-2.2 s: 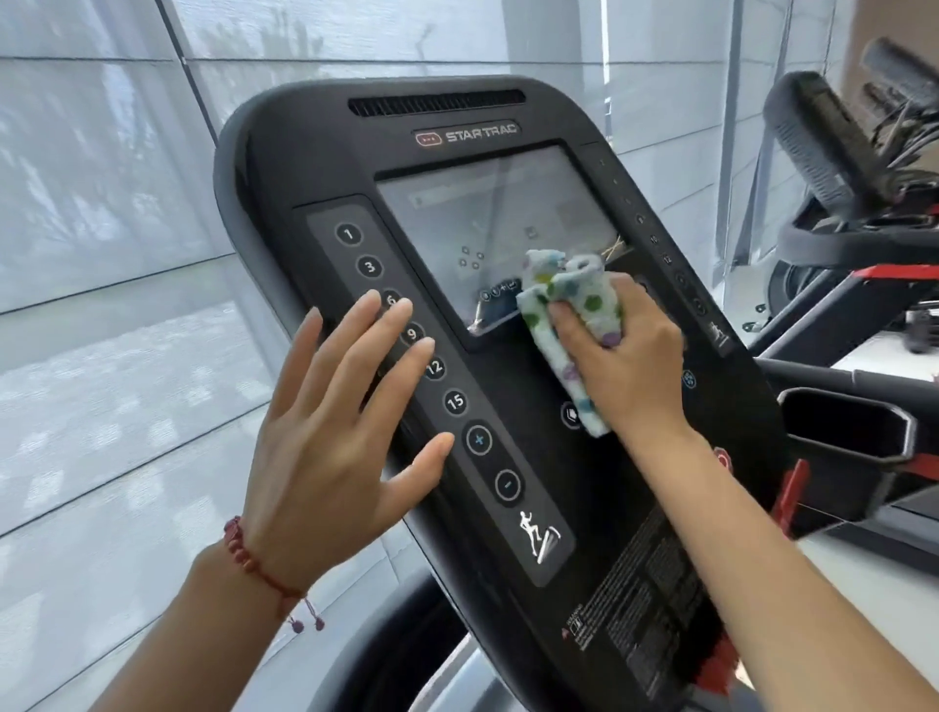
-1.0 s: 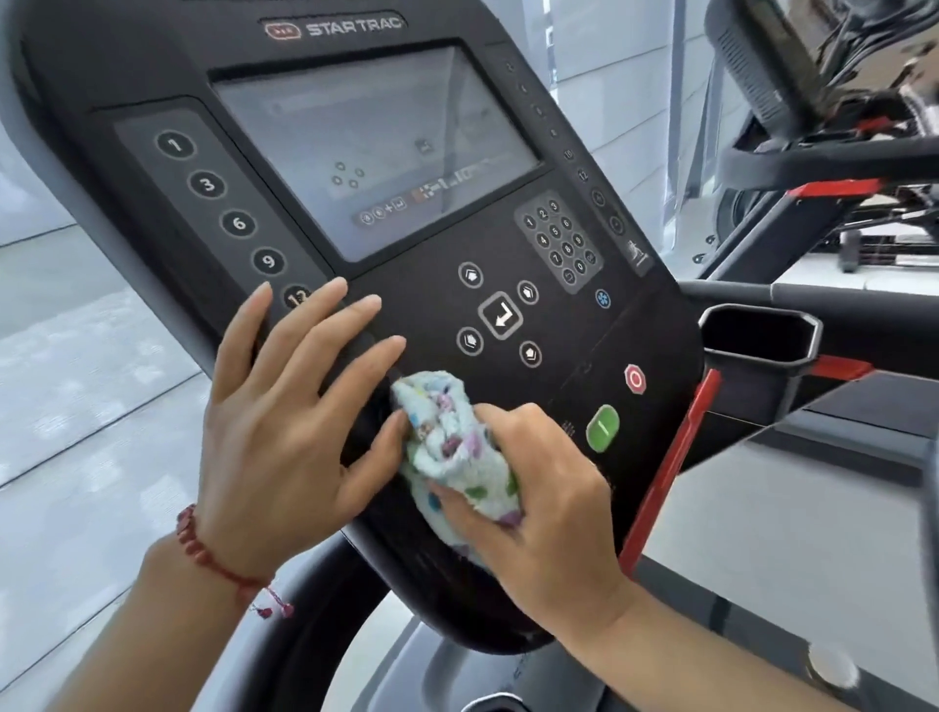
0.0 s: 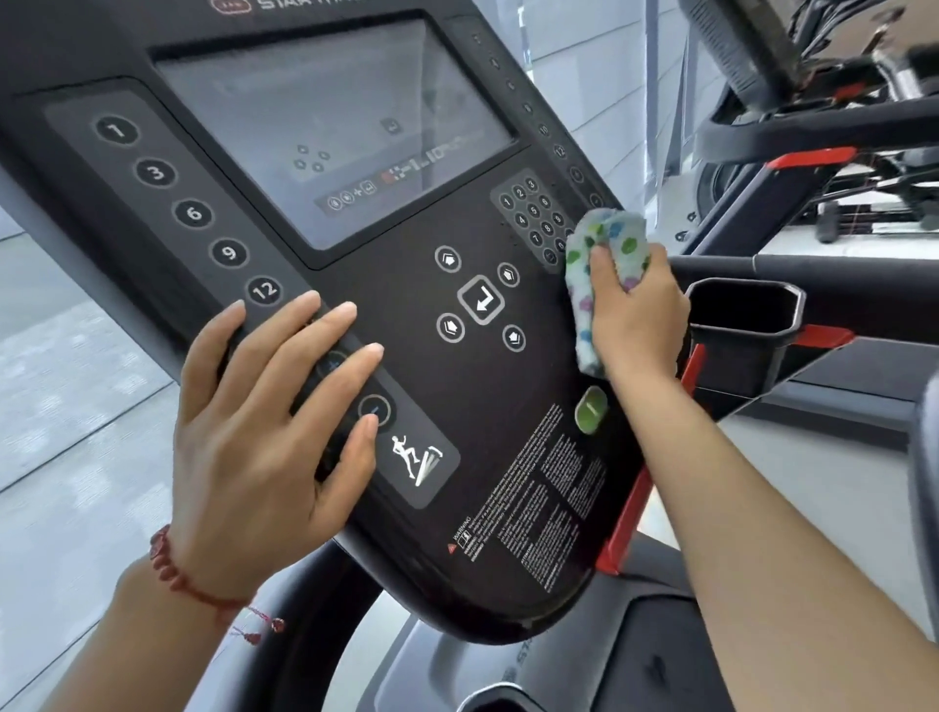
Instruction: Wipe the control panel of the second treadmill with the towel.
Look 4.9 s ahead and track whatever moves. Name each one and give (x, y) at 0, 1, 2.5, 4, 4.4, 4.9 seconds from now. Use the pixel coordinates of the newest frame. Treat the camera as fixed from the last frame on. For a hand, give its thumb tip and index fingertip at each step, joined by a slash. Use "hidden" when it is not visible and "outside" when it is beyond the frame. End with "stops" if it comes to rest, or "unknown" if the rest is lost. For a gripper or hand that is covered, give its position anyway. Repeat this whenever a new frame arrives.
polka-dot towel: (603, 279) (536, 200) (463, 2) (381, 319) (287, 437) hidden
left hand: (362, 377)/(362, 337) (356, 379)/(363, 345) (288, 275)/(305, 257) (258, 349)/(233, 289) (77, 649)/(39, 531) unknown
right hand: (604, 244)/(619, 259) (517, 180)/(533, 183) outside (334, 271)/(381, 278) (201, 366)/(281, 378) unknown

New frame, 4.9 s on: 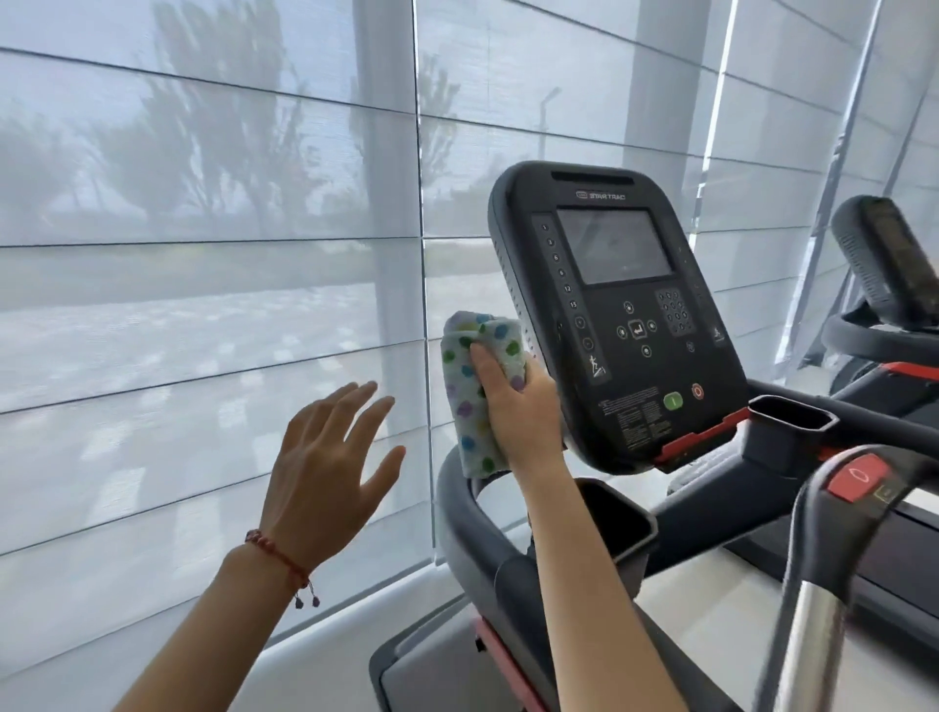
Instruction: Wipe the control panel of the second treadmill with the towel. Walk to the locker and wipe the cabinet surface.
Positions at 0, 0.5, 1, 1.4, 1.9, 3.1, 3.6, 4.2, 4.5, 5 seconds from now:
polka-dot towel: (481, 388) outside outside hidden hidden hidden hidden hidden hidden hidden
left hand: (401, 432)/(384, 403) outside/(304, 669) outside outside unknown
right hand: (472, 341)/(478, 365) outside outside unknown

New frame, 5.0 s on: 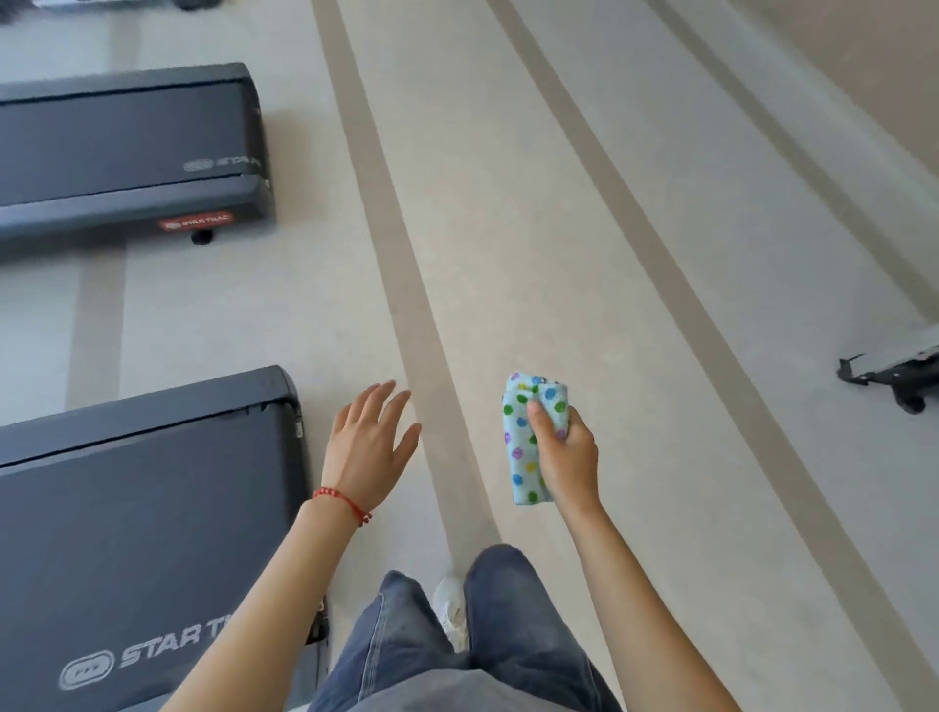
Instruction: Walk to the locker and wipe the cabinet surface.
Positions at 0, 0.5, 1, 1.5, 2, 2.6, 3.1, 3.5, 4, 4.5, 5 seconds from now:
polka-dot towel: (531, 436) (479, 213) (419, 77) outside outside outside outside outside outside outside outside
left hand: (416, 422)/(401, 403) (399, 215)/(383, 217) (347, 77)/(338, 88) outside outside outside outside outside outside outside outside
right hand: (534, 401)/(531, 410) (474, 188)/(475, 197) (413, 54)/(415, 68) outside outside outside outside outside outside outside outside

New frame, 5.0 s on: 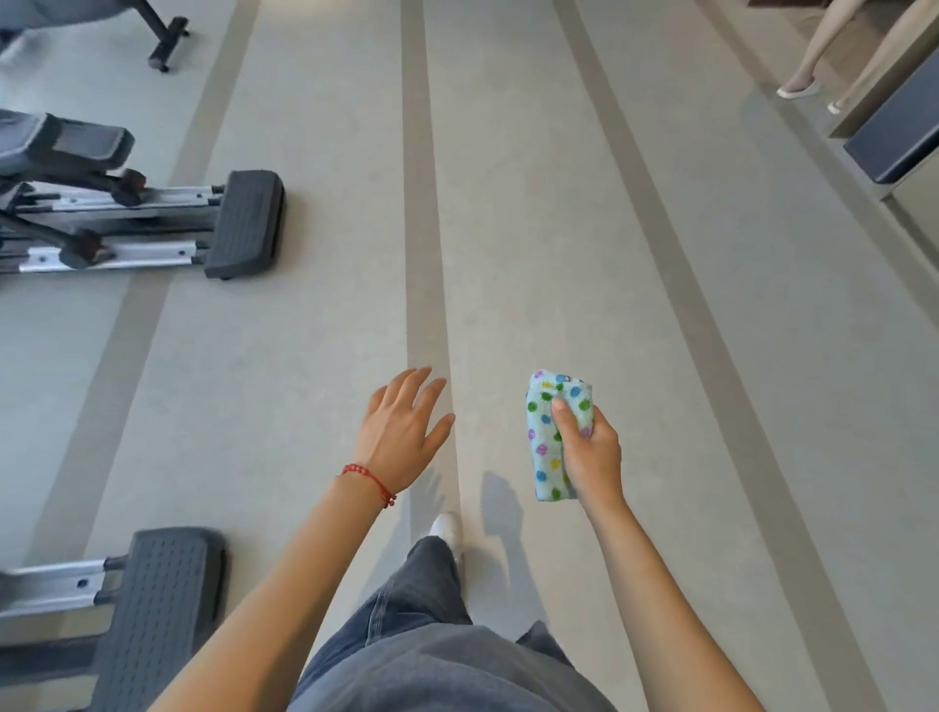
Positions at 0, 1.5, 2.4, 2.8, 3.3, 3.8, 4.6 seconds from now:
polka-dot towel: (556, 433) (703, 61) (918, 53) outside outside outside outside
left hand: (447, 413)/(434, 392) (665, 27)/(652, 45) (899, 4)/(877, 28) outside outside outside outside
right hand: (557, 399)/(553, 407) (715, 43)/(713, 52) outside/(929, 51) outside outside outside outside

